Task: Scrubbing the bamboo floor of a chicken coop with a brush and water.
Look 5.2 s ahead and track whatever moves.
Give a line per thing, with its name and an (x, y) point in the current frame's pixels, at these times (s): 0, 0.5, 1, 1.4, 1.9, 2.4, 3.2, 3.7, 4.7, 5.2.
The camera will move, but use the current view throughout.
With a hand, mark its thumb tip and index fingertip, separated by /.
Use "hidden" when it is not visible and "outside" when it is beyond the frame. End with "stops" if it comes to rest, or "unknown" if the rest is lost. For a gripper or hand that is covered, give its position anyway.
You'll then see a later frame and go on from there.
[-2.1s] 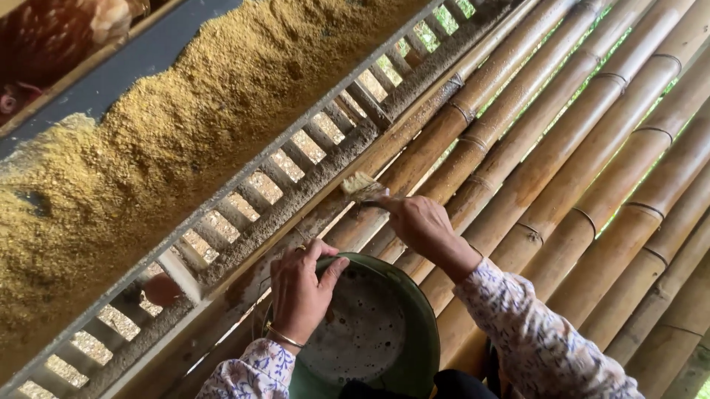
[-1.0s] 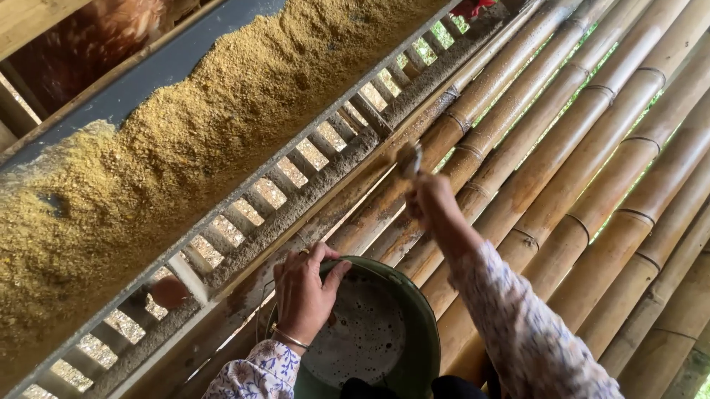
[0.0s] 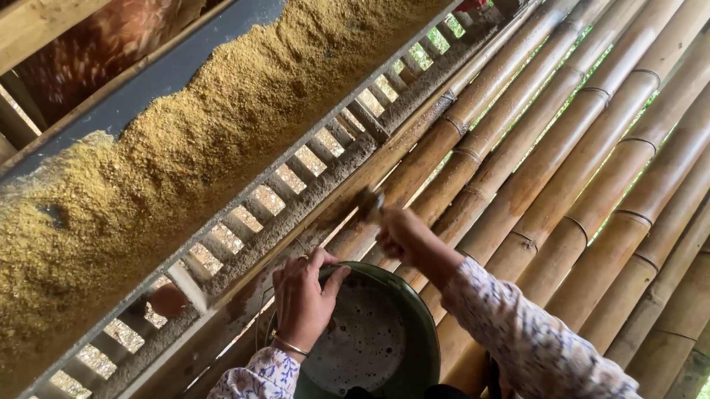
scrubbing brush with pale bristles: (373, 205) (361, 207) (360, 200) (339, 224) (344, 211) (411, 157) (448, 122) (440, 128) (456, 110) (469, 83)
green plastic bucket: (359, 337) (359, 336) (359, 337) (360, 340) (360, 343) (363, 337) (416, 286) (448, 244) (462, 236) (485, 220)
left hand: (351, 269)/(332, 267) (351, 269)/(332, 266) (349, 271)/(333, 268) (350, 270)/(334, 268) (346, 272)/(327, 270) (350, 271)/(338, 262) (404, 214)/(387, 210) (432, 179)/(409, 179) (441, 170)/(421, 174) (455, 161)/(440, 163)
right hand: (388, 220)/(375, 214) (387, 219)/(369, 215) (382, 227)/(359, 216) (367, 236)/(349, 228) (357, 219)/(350, 217) (411, 177)/(404, 170) (451, 144)/(444, 138) (462, 138)/(450, 138) (480, 125)/(461, 117) (476, 91)/(474, 105)

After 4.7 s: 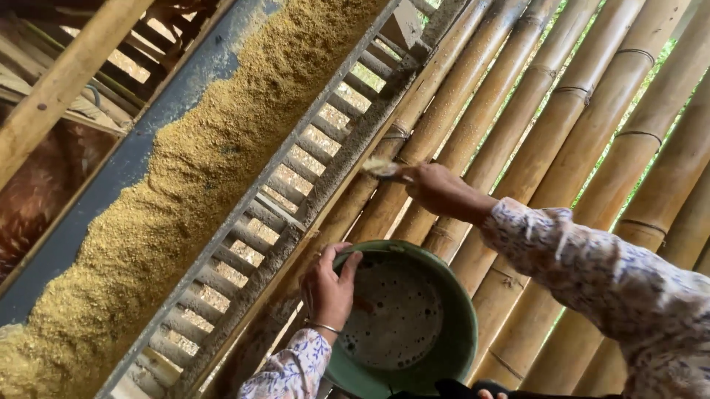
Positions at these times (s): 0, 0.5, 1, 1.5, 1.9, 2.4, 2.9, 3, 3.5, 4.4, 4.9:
scrubbing brush with pale bristles: (385, 172) (396, 139) (380, 180) (415, 140) (415, 150) (414, 156) (412, 151) (390, 180) (401, 148) (378, 171) (382, 162)
green plastic bucket: (394, 321) (413, 302) (413, 296) (417, 301) stops
left hand: (361, 255)/(351, 252) (376, 242)/(366, 240) stops
right hand: (411, 185)/(394, 176) (403, 146)/(407, 159) (404, 188)/(400, 191) (425, 164)/(417, 156) (424, 174)/(416, 167) (426, 176)/(417, 168) (422, 171)/(412, 168) (415, 183)/(402, 183) (413, 169)/(405, 158) (398, 171)/(385, 178) (395, 166)/(382, 178)

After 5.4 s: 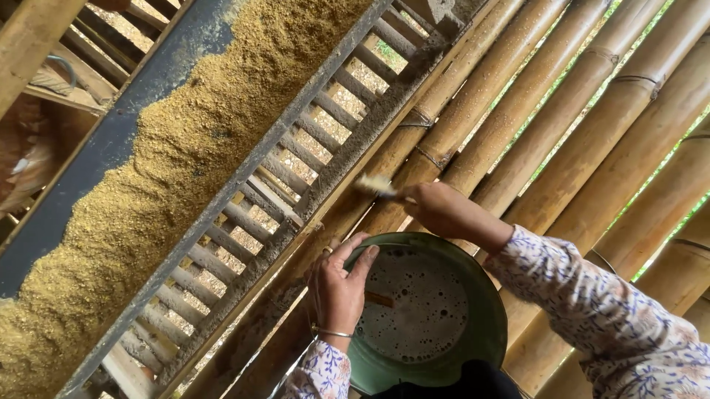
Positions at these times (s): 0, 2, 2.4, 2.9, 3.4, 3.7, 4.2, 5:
scrubbing brush with pale bristles: (380, 188) (392, 149) (352, 262) (384, 338) (449, 277) (441, 184) (430, 196) (405, 184)
green plastic bucket: (416, 317) (377, 364) (377, 368) (378, 369) (379, 358) (383, 351) (388, 343) (394, 361)
left hand: (377, 250)/(368, 238) (326, 316)/(312, 287) (300, 311)/(299, 299) (326, 307)/(316, 300) (331, 296)/(318, 288) (335, 290)/(320, 284) (340, 289)/(339, 266) (332, 325)/(327, 295)
right hand: (412, 197)/(400, 197) (397, 162)/(376, 156) (370, 261)/(362, 266) (404, 363)/(417, 363) (523, 308)/(489, 288) (462, 217)/(457, 211) (458, 238)/(451, 221) (427, 196)/(436, 202)

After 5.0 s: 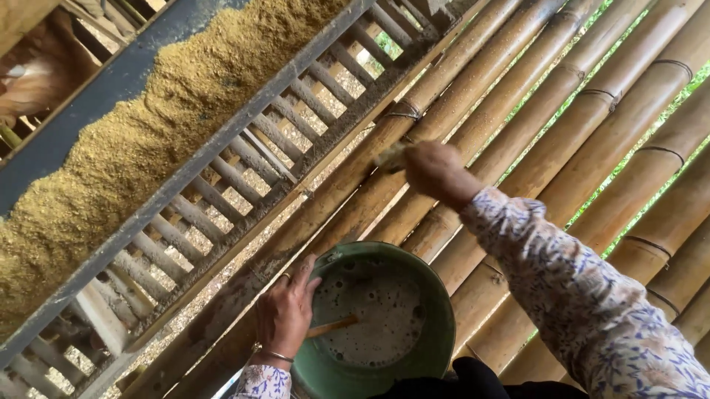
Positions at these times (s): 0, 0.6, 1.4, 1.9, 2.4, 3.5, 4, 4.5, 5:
scrubbing brush with pale bristles: (393, 158) (345, 208) (365, 229) (360, 216) (349, 226) (356, 198) (323, 230) (327, 225) (301, 261)
green plastic bucket: (371, 321) (372, 325) (300, 374) (290, 380) (289, 382) (266, 385) (259, 387) (256, 396) outside
left hand: (314, 287)/(312, 255) (307, 297)/(308, 259) (256, 317)/(271, 328) (264, 320)/(269, 295) (260, 329)/(274, 300) (254, 320)/(266, 292) (247, 321)/(256, 302) (238, 331)/(242, 316) (230, 336)/(235, 318)
right hand: (411, 171)/(420, 177) (376, 198)/(379, 211) (395, 259)/(376, 245) (371, 244)/(365, 238) (362, 252)/(355, 245) (370, 220)/(371, 214) (356, 245)/(365, 237) (341, 244)/(342, 244) (333, 273)/(321, 258)

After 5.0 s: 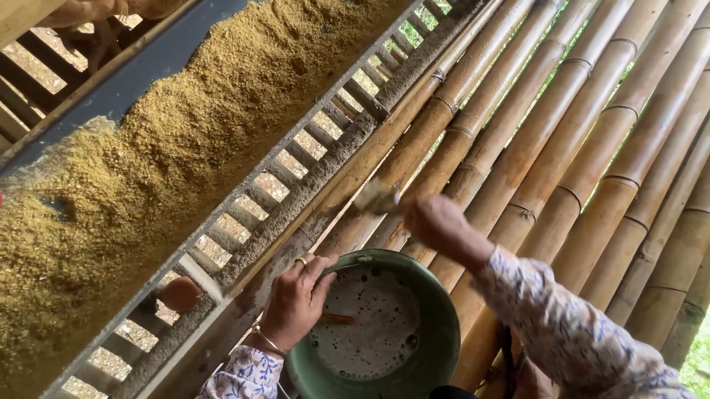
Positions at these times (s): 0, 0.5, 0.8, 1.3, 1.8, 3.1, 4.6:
scrubbing brush with pale bristles: (380, 201) (405, 208) (407, 209) (429, 200) (423, 199) (395, 212) (441, 174)
green plastic bucket: (372, 329) (372, 330) (374, 329) (376, 330) (378, 330) (377, 332) (419, 309)
left hand: (332, 273)/(334, 255) (335, 278)/(334, 255) (335, 280)/(336, 256) (336, 279)/(336, 258) (332, 279)/(333, 257) (337, 273)/(334, 259) (357, 271)/(351, 261)
right hand: (418, 207)/(400, 196) (432, 226)/(420, 218) (430, 230)/(422, 222) (453, 218)/(433, 212) (448, 213)/(430, 206) (411, 230)/(403, 233) (464, 189)/(444, 188)

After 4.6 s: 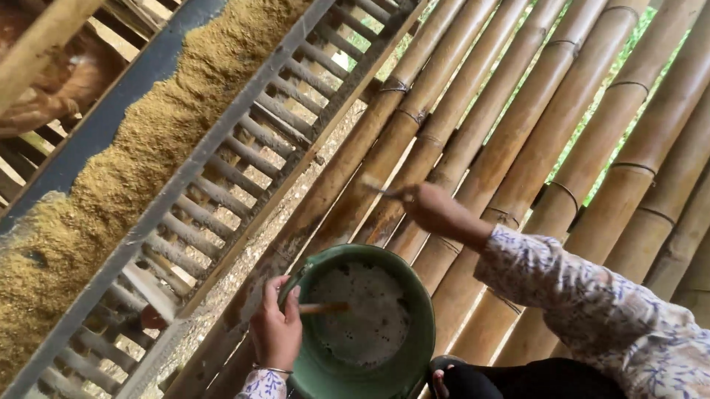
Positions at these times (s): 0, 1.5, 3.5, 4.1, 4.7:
scrubbing brush with pale bristles: (383, 190) (416, 131) (362, 212) (364, 322) (389, 324)
green plastic bucket: (355, 324) (364, 303) (361, 328) (354, 343) (353, 342)
left hand: (292, 290)/(288, 281) (308, 260)/(309, 240) (304, 303)/(301, 265) (315, 297)/(310, 271) (312, 287)/(304, 272)
right hand: (405, 202)/(390, 202) (428, 151)/(428, 148) (378, 234)/(376, 241) (404, 324)/(399, 323) (449, 317)/(406, 323)

